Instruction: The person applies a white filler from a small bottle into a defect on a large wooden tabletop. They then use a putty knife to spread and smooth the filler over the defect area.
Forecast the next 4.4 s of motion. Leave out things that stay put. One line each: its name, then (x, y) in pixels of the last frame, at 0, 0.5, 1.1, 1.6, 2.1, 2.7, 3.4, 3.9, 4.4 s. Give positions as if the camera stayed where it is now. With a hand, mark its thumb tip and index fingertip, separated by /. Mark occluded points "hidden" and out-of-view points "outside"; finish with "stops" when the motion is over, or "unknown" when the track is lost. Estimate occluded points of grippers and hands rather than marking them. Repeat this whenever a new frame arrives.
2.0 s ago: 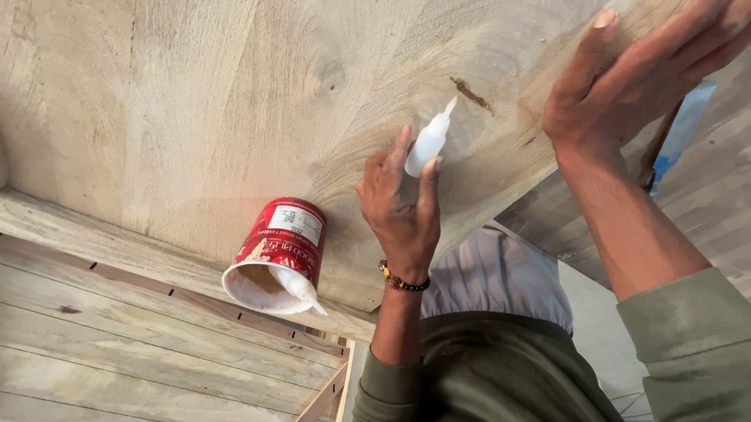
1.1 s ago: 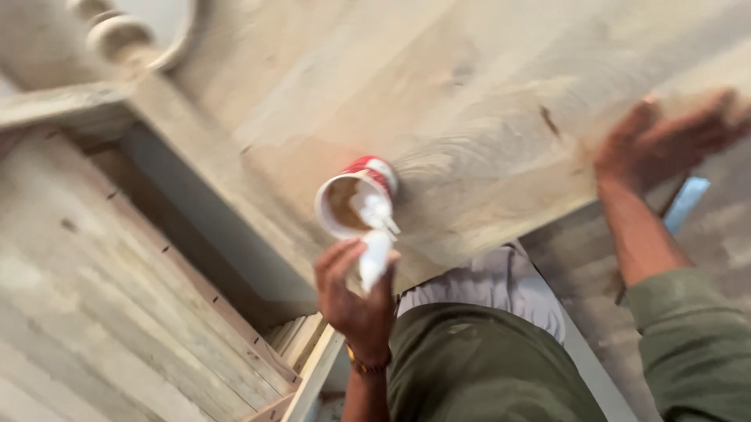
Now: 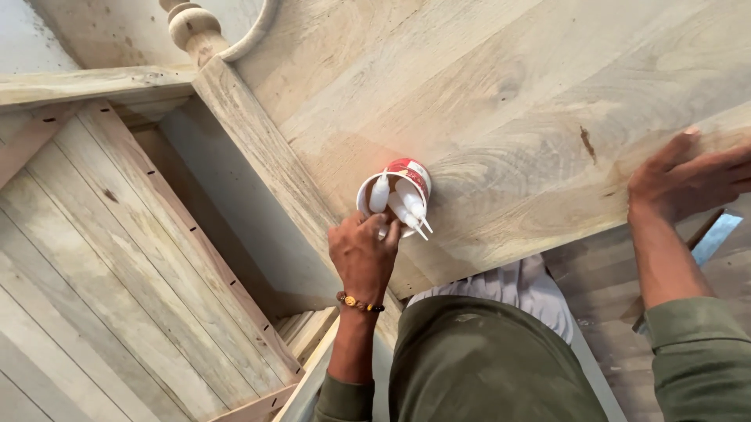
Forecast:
putty knife with blue neck: (697, 258) (697, 258) (697, 258) (697, 258) (697, 258) (697, 258) (697, 258) (697, 258) (661, 267)
left hand: (397, 220)/(388, 218) (402, 212)/(393, 222) (583, 176)/(582, 173) (588, 139)/(586, 138) (586, 141)/(582, 140) (593, 210)/(597, 165) (587, 230)/(592, 171) (576, 329)/(621, 289) (538, 106)/(497, 73)
right hand: (685, 146)/outside (694, 138)/outside (689, 134)/outside (690, 134)/outside (690, 138)/outside (691, 137)/outside (694, 140)/outside (652, 286)/(724, 280) (663, 326)/(679, 315)

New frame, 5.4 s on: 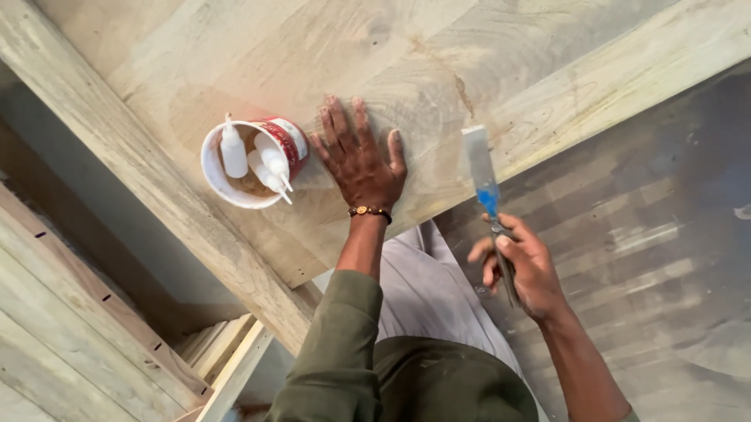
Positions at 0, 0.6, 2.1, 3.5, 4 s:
putty knife with blue neck: (488, 199) (489, 186) (484, 161) (479, 163) (479, 186)
right hand: (499, 240)/(489, 216) (488, 218)/(489, 180) (485, 200)/(482, 162) (476, 196)/(477, 158) (476, 206)/(477, 165)

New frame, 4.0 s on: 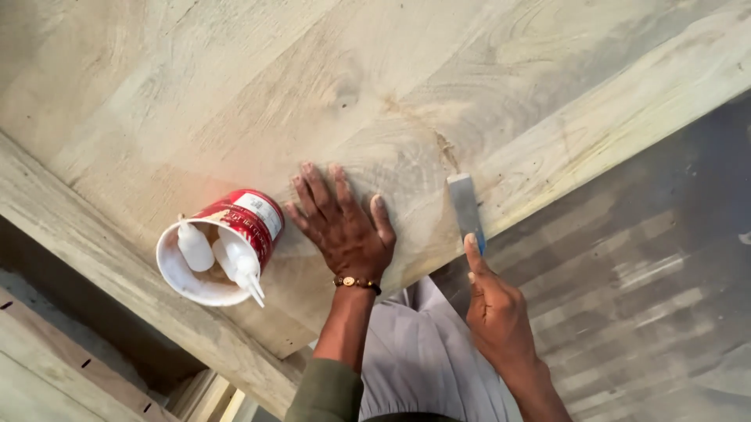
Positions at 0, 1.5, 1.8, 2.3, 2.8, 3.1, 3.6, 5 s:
putty knife with blue neck: (474, 241) (468, 240) (466, 234) (463, 227) (460, 220) (460, 232) (461, 230) (464, 216)
right hand: (474, 268)/(471, 227) (468, 261)/(463, 221) (465, 251)/(461, 212) (462, 264)/(460, 222) (454, 248)/(453, 207) (460, 255)/(456, 213) (456, 262)/(455, 222) (460, 246)/(457, 208)

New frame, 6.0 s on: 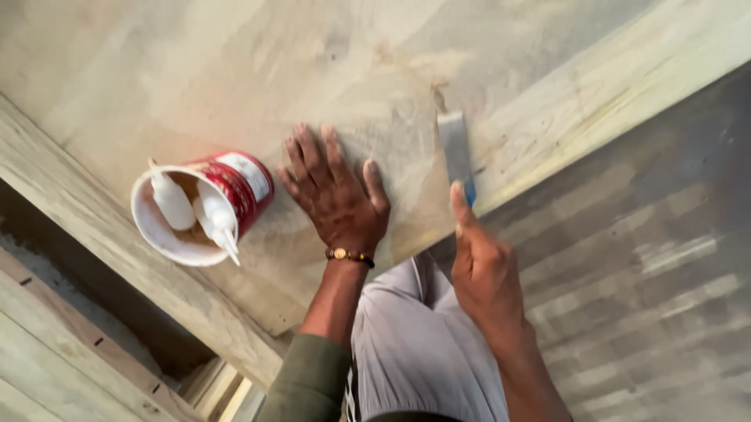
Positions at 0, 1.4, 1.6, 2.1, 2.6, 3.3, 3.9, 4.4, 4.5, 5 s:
putty knife with blue neck: (465, 192) (472, 217) (471, 220) (480, 212) (473, 196) (477, 201) (476, 230) (468, 235) (469, 209) (474, 213)
right hand: (464, 221)/(461, 176) (469, 243)/(474, 200) (477, 260)/(495, 217) (496, 265)/(494, 227) (482, 255)/(482, 218) (486, 254)/(486, 220) (486, 269)/(482, 238) (475, 269)/(473, 239) (475, 276)/(477, 244) (479, 268)/(479, 237)

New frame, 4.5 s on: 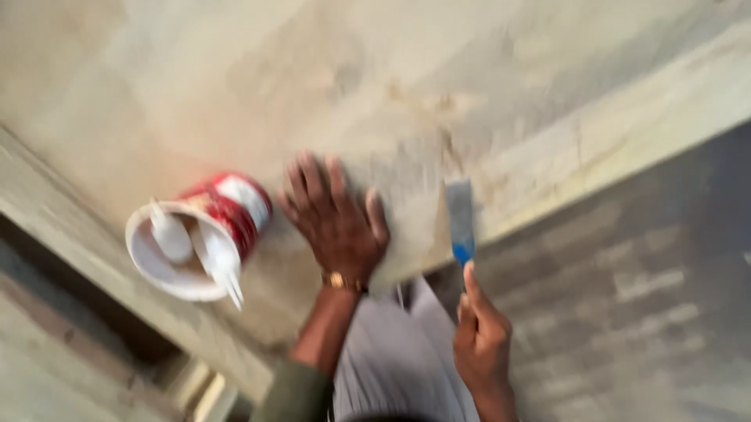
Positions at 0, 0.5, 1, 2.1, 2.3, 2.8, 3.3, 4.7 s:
putty knife with blue neck: (464, 251) (469, 257) (467, 269) (466, 252) (469, 294) (468, 248) (470, 243) (464, 228)
right hand: (469, 317)/(471, 286) (473, 312)/(474, 282) (473, 305)/(474, 275) (476, 296)/(475, 267) (477, 232)/(482, 205) (469, 281)/(472, 250) (477, 301)/(478, 273) (476, 282)/(478, 251)

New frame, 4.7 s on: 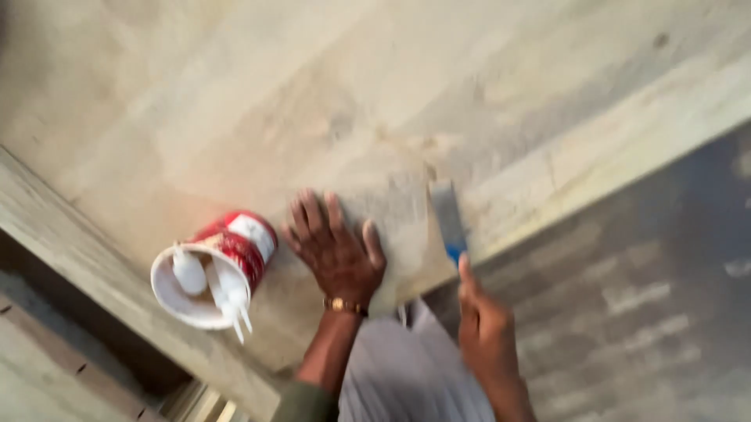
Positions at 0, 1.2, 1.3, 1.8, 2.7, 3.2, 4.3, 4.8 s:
putty knife with blue neck: (455, 250) (459, 272) (461, 287) (461, 289) (565, 385) (563, 396) (538, 373) (514, 381)
left hand: (371, 239)/(331, 211) (370, 232)/(331, 205) (371, 233)/(332, 205) (408, 241)/(364, 204) (456, 275)/(440, 220) (460, 262)/(434, 194) (474, 299)/(471, 254) (480, 343)/(503, 318)
right hand: (469, 301)/(469, 272) (472, 319)/(469, 282) (475, 314)/(470, 278) (465, 317)/(467, 286) outside/(560, 407) outside/(567, 412) (535, 417)/(549, 391) (512, 420)/(523, 394)

